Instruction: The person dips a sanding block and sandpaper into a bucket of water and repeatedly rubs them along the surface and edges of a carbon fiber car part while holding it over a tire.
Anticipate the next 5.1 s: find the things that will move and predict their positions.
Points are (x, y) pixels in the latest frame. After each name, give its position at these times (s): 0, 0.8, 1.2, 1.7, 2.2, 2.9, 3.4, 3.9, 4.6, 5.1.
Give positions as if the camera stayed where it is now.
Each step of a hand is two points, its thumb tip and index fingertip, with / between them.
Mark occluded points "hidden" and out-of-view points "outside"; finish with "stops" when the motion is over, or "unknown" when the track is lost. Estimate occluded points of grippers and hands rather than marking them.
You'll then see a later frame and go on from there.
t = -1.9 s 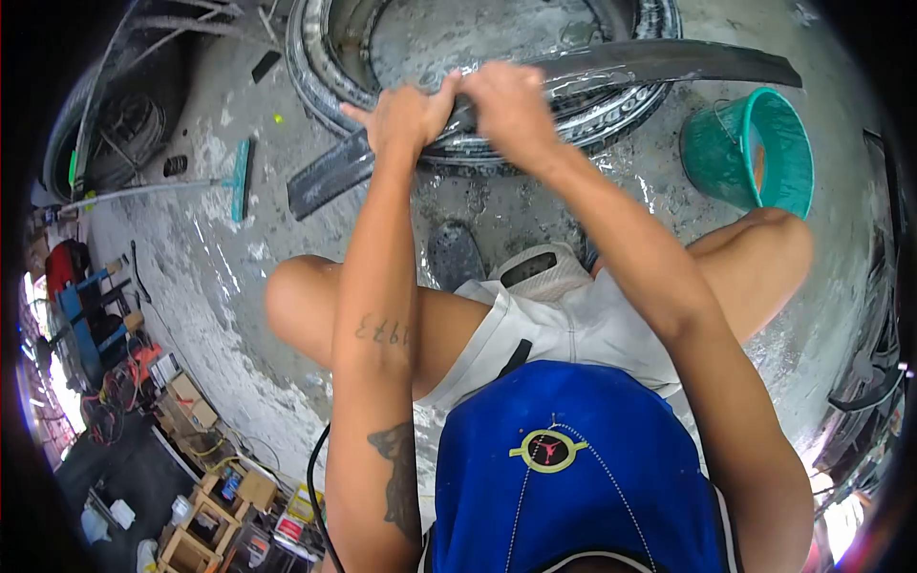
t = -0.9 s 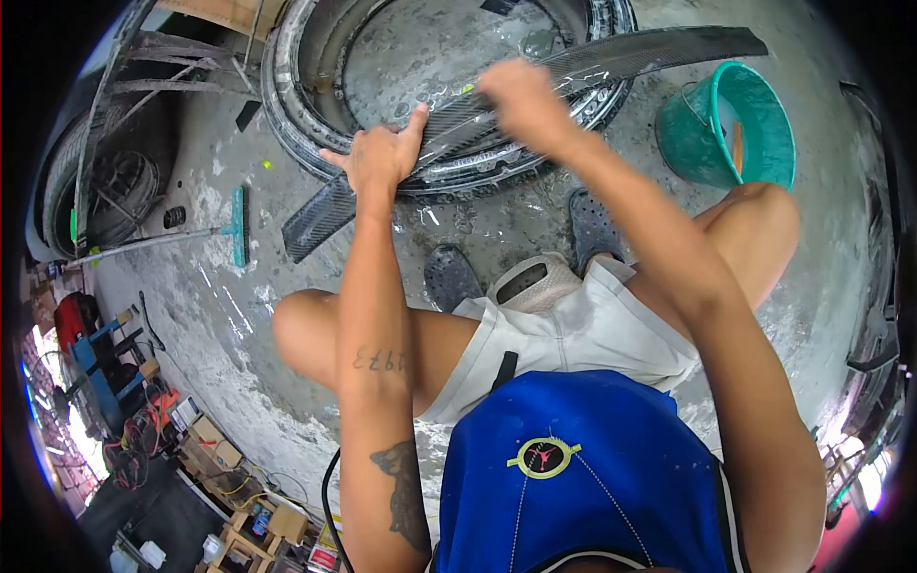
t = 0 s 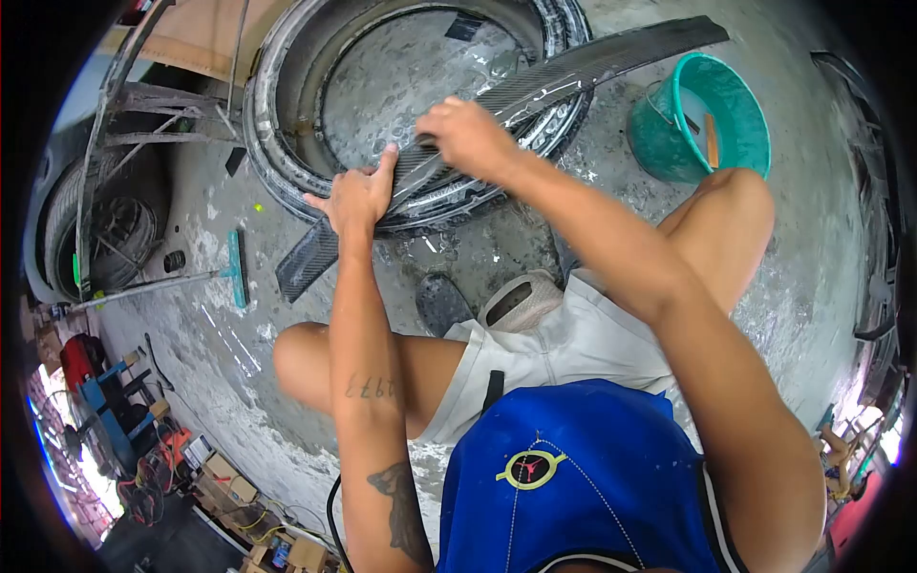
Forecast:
long carbon fiber trim piece: (494, 107) (477, 125) (479, 121) (481, 122) (478, 124) (485, 109) (484, 119) stops
red sanding block wrapped in black sandpaper: (434, 133) (524, 83) (571, 63) (562, 73) (529, 84) (432, 141) (463, 121) (467, 113) (570, 60) (574, 69)
right hand: (440, 131)/(425, 128) (524, 74)/(512, 68) (573, 59)/(563, 51) (561, 70)/(554, 58) (533, 80)/(526, 74) (441, 141)/(427, 140) (469, 119)/(457, 115) (475, 112)/(460, 105) (573, 51)/(566, 41) (578, 63)/(567, 52)

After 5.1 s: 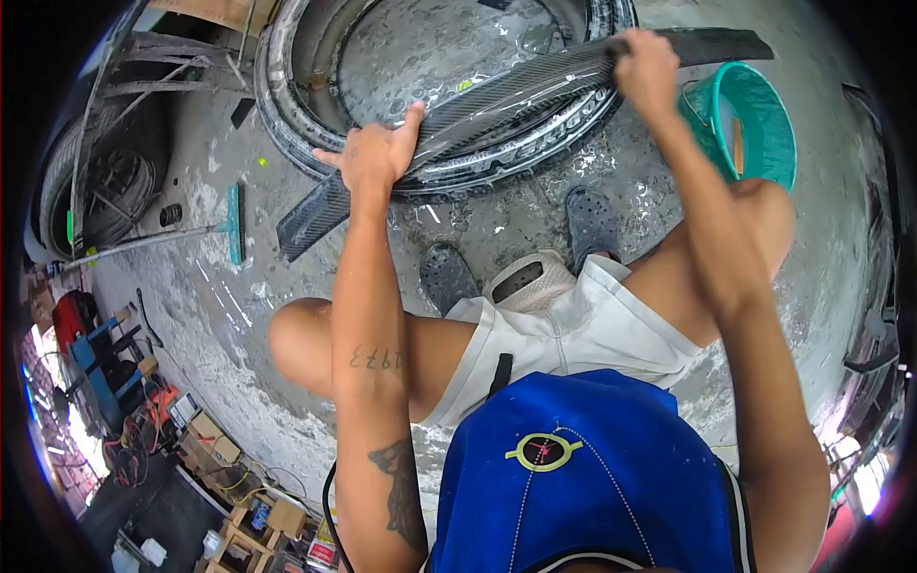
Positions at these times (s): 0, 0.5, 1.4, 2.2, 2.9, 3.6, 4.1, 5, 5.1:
long carbon fiber trim piece: (516, 87) (516, 88) (518, 87) (511, 98) (511, 98) (511, 98) (460, 118) stops
red sanding block wrapped in black sandpaper: (619, 54) (601, 61) (622, 42) (446, 145) (277, 256) (302, 222) (283, 243) (337, 197) (387, 152)
left hand: (421, 103)/(386, 137) (420, 103)/(384, 138) (419, 105)/(385, 139) (451, 158)/(423, 129) (280, 251)/(266, 250) (306, 224)/(297, 213) (291, 236)/(284, 223) (337, 185)/(338, 179) (391, 150)/(394, 144)
right hand: (624, 49)/(614, 37) (604, 57)/(593, 45) (623, 39)/(611, 27) (456, 92)/(422, 63) (753, 139)/(754, 134) (517, 57)/(516, 76) (467, 65)/(481, 60) (478, 59)/(495, 55) (479, 58)/(493, 51)

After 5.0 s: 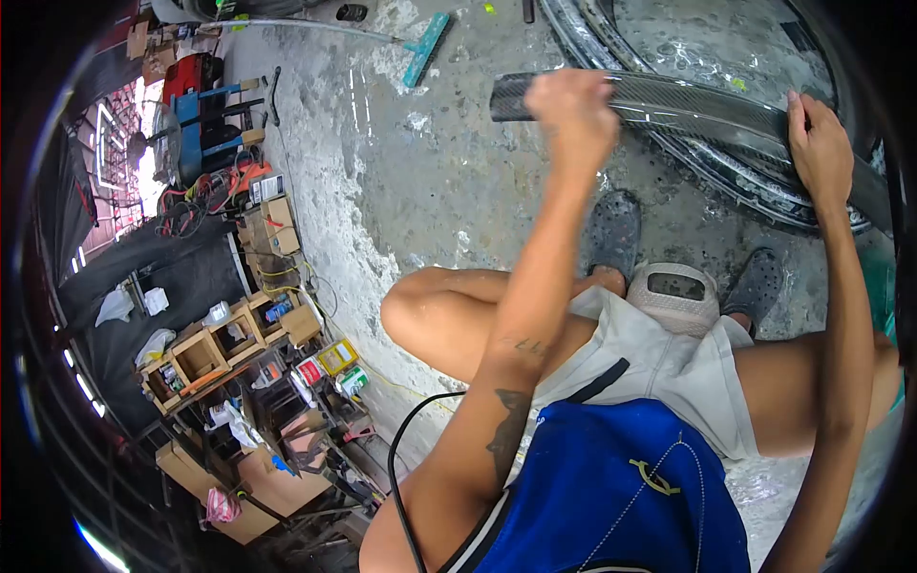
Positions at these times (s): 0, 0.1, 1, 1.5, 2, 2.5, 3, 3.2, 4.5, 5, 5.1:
red sanding block wrapped in black sandpaper: (595, 95) (674, 96) (606, 91) (577, 93) (500, 89) (491, 114) (511, 88) (510, 90) (491, 107) (439, 102) (474, 104)
left hand: (602, 84)/(607, 80) (679, 97)/(687, 95) (615, 82)/(620, 77) (587, 82)/(591, 78) (505, 74)/(501, 60) (457, 103)/(474, 76) (541, 89)/(505, 51) (529, 98)/(499, 75) (499, 115)/(494, 93) (451, 96)/(445, 89) (480, 97)/(475, 89)

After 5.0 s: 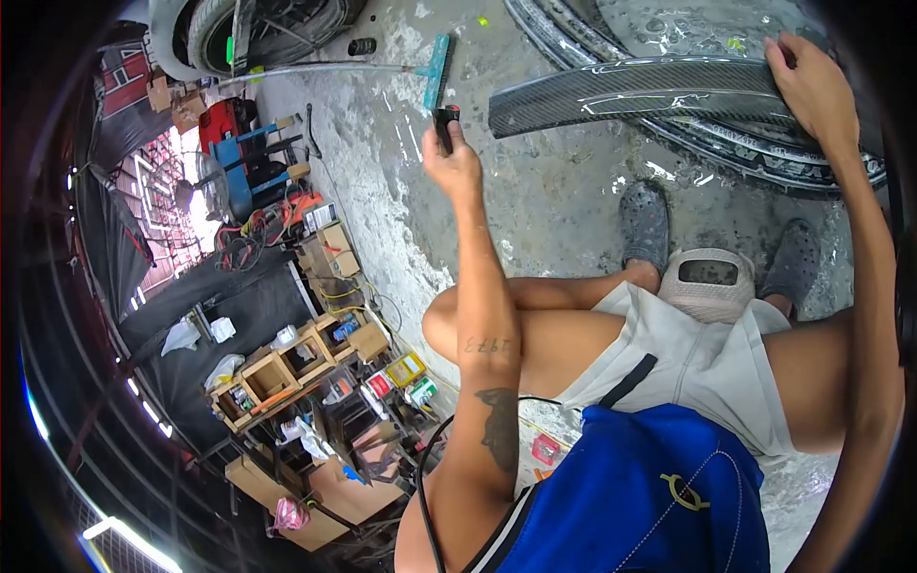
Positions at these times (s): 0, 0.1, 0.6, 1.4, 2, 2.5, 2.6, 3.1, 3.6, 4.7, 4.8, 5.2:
red sanding block wrapped in black sandpaper: (446, 129) (476, 125) (480, 110) (509, 120) (513, 114) (503, 117) (589, 103) (554, 110) (497, 107) (596, 93) (513, 101) (538, 97)
left hand: (455, 121)/(448, 116) (479, 117)/(474, 111) (487, 110)/(483, 104) (510, 117)/(516, 98) (521, 110)/(527, 89) (511, 118)/(513, 94) (567, 104)/(576, 79) (549, 97)/(549, 85) (505, 102)/(503, 91) (584, 100)/(589, 70) (524, 105)/(523, 80) (535, 93)/(536, 76)
right hand: (771, 38)/(787, 43) (769, 36)/(784, 41) (773, 36)/(787, 41) (777, 49)/(788, 64) (774, 47)/(787, 60) (782, 53)/(790, 64) (776, 43)/(789, 55) (770, 37)/(782, 41) stops

